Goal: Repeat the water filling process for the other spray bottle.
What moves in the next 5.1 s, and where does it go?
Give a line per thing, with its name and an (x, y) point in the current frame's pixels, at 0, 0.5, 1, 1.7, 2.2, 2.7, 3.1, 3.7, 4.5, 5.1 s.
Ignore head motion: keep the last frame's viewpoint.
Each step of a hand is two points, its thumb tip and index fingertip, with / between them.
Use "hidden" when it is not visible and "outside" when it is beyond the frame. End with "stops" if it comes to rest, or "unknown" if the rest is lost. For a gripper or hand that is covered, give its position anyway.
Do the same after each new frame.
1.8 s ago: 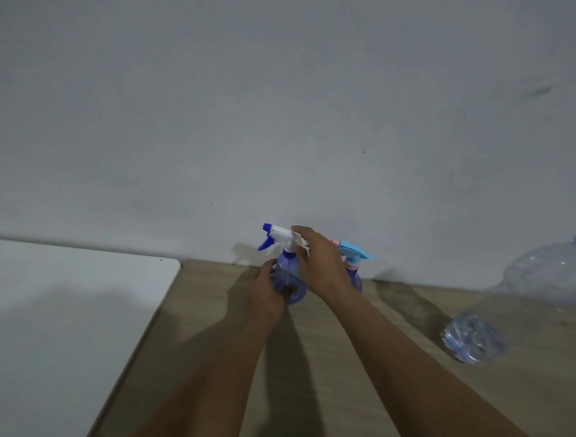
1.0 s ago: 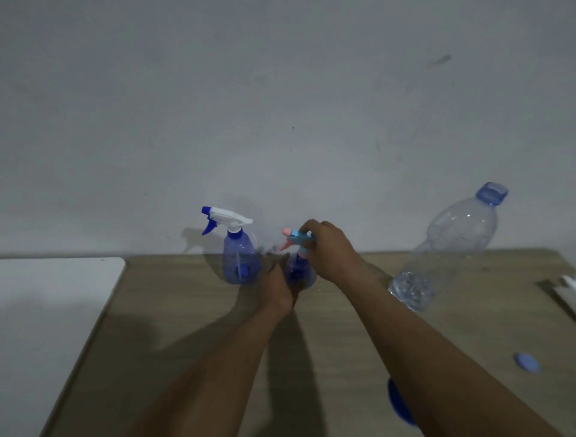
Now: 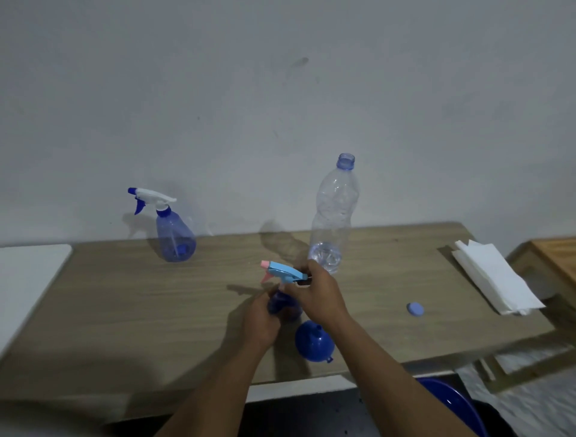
small round purple spray bottle: (284, 304) (286, 307) (288, 305) (283, 302) (285, 300) (284, 299) (289, 294) (286, 301) (294, 296) (294, 296)
light blue and pink spray head: (284, 271) (287, 276) (290, 274) (294, 274) (292, 275) (294, 273) (291, 273) (304, 234) (352, 295) (355, 295)
left hand: (277, 313)/(283, 302) (281, 317)/(286, 298) (291, 309)/(288, 296) (282, 304)/(282, 289) (279, 304)/(282, 291) (268, 308)/(274, 292) (275, 302)/(280, 293) (290, 305)/(287, 287) stops
right hand: (281, 286)/(293, 275) (281, 288)/(285, 271) (285, 286)/(295, 262) (281, 286)/(284, 272) (284, 284)/(285, 275) (287, 299)/(291, 257) (269, 299)/(283, 251) (271, 257)/(286, 218) (339, 299)/(345, 288) (336, 295)/(338, 282)

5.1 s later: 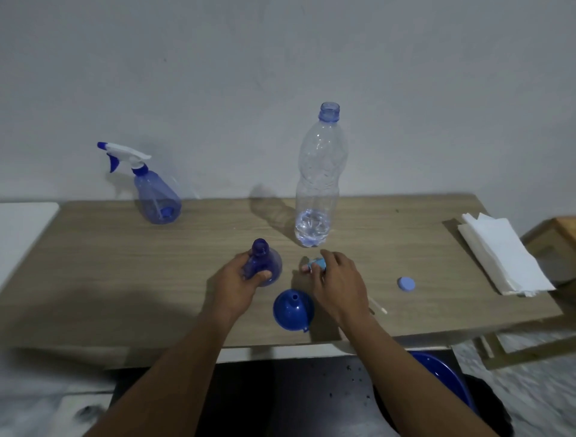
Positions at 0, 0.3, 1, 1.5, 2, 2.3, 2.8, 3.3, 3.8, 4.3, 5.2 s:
blue plastic funnel: (293, 309) (289, 310) (283, 234) (256, 222) (255, 234) stops
clear mineral water bottle: (320, 176) (320, 176) (320, 176) (320, 176) (320, 176) (320, 176) (320, 176) (320, 176) (313, 179) (347, 217) (376, 232)
left hand: (269, 275)/(263, 254) (269, 275)/(261, 255) (268, 275)/(259, 256) (267, 273)/(259, 256) (265, 276)/(261, 261) (267, 276)/(262, 261) (281, 268)/(223, 231) (281, 249)/(248, 216) (277, 247)/(247, 216) (280, 248)/(249, 217) (278, 252)/(253, 222)
right hand: (316, 265)/(321, 251) (291, 325)/(284, 282) (273, 242)/(290, 206) (252, 243)/(269, 199) (243, 255)/(266, 212) (246, 258)/(265, 211) (298, 191)/(318, 165) (300, 173)/(335, 130) (294, 179)/(288, 118) (314, 218)/(282, 171) (327, 230)/(282, 199)

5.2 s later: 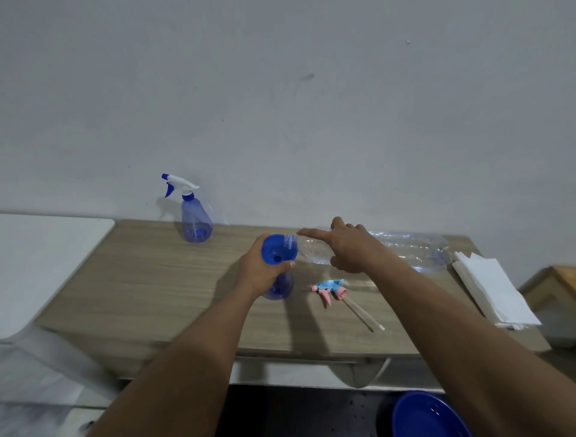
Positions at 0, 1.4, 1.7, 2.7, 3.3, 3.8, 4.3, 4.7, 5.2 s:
blue plastic funnel: (279, 250) (279, 249) (278, 250) (278, 250) (267, 252) (295, 237) (309, 298) (307, 312) (301, 315)
clear mineral water bottle: (371, 250) (367, 246) (334, 236) (317, 211) stops
left hand: (294, 263)/(277, 237) (294, 263)/(279, 240) (295, 262)/(275, 236) (294, 278)/(250, 242) (277, 289)/(274, 273) stops
right hand: (333, 249)/(300, 222) (338, 247)/(306, 219) (325, 234)/(312, 197) (319, 223)/(322, 186) (272, 269)/(260, 230) (285, 254)/(290, 220) (298, 310)/(314, 285) (297, 323)/(311, 296) (299, 322)/(307, 293)

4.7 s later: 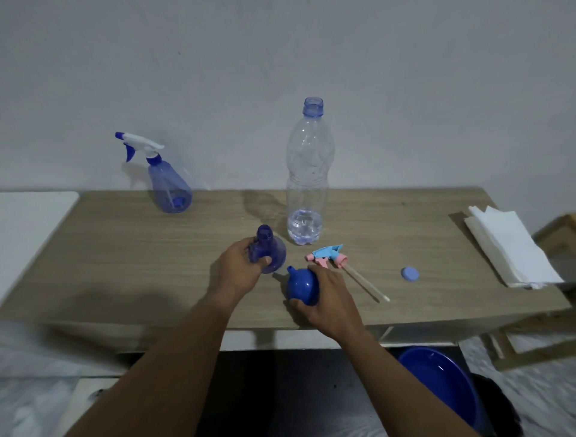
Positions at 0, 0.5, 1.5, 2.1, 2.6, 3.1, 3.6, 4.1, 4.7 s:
small round purple spray bottle: (267, 250) (267, 250) (267, 250) (266, 249) (265, 249) (262, 253) (260, 255) (258, 253) (254, 252)
light blue and pink spray head: (328, 254) (328, 254) (330, 248) (265, 148) (256, 203) (253, 217) (260, 215) stops
left hand: (269, 262)/(261, 242) (270, 260)/(260, 241) (271, 262)/(261, 244) (271, 261)/(262, 239) (267, 261)/(265, 246) (266, 258)/(263, 243) (264, 259)/(263, 244) (257, 264)/(263, 248) (261, 260)/(262, 241)
right hand: (291, 300)/(306, 267) (294, 298)/(301, 264) (331, 257)/(332, 240) (266, 163)/(273, 146) (257, 214)/(266, 202) (257, 231)/(261, 223) (253, 235)/(266, 227) (250, 232)/(264, 225) (258, 231)/(262, 231)

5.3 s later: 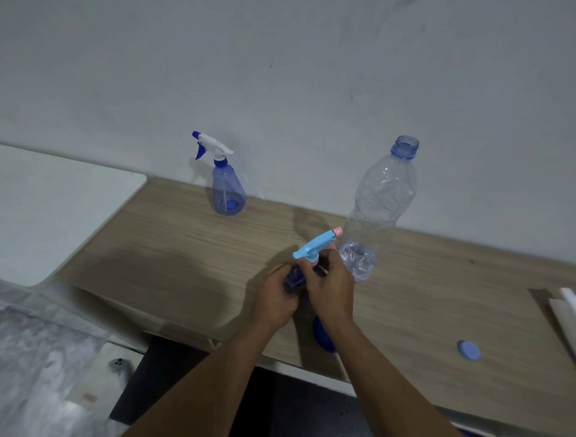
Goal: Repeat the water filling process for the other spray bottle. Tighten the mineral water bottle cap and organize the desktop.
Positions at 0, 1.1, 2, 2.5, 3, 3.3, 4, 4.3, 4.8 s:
small round purple spray bottle: (296, 278) (290, 346) (285, 358) (260, 288) (270, 221) (272, 212) stops
light blue and pink spray head: (317, 245) (243, 275) (236, 288) (228, 217) (257, 170) (271, 174) stops
left hand: (300, 287)/(306, 270) (162, 284)/(143, 260) (142, 308)/(125, 283) (219, 292)/(216, 251) (259, 226)/(260, 208) (263, 219)/(268, 201) (259, 224)/(261, 218) (292, 229)/(301, 208) (375, 255)/(355, 204)
right hand: (302, 259)/(313, 255) (232, 296)/(242, 302) (216, 304)/(239, 300) (221, 227)/(225, 237) (254, 174)/(255, 171) (273, 181)/(269, 174) (277, 200)/(293, 187) (315, 248)/(332, 244) (432, 315)/(448, 309)

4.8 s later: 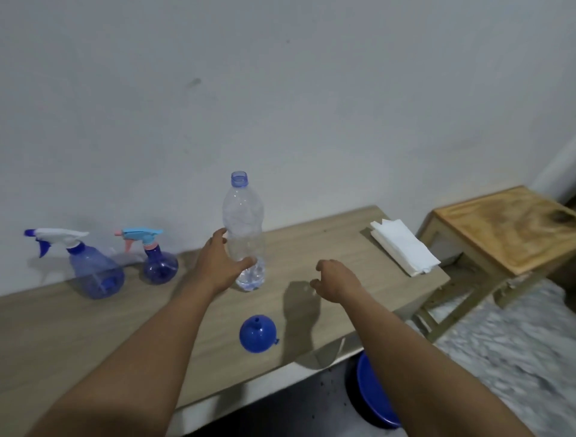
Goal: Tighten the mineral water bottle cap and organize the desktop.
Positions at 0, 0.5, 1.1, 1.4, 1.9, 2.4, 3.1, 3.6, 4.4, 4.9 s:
clear mineral water bottle: (244, 232) (244, 230) (250, 235) (252, 234) (251, 233) (254, 232) (253, 231) (254, 229) (257, 225) (251, 227)
light blue bottle cap: hidden hidden (266, 173) (245, 176) (246, 176) (248, 175) (246, 176) (247, 175) (246, 175) (240, 176)
left hand: (257, 260)/(228, 230) (258, 251)/(230, 231) (258, 242)/(235, 228) (257, 244)/(236, 224) (254, 242)/(237, 224) (256, 238)/(237, 220) (257, 240)/(238, 223) (256, 242)/(236, 222) (254, 257)/(230, 242) (271, 329)/(256, 314)
right hand: (312, 279)/(320, 270) (345, 287)/(342, 287) (269, 173)/(263, 164) (254, 173)/(245, 179) (233, 183)/(246, 172) (244, 172)/(248, 173) (241, 178)/(246, 173) (245, 180)/(255, 174) (252, 234)/(272, 191) (245, 241)/(269, 194)

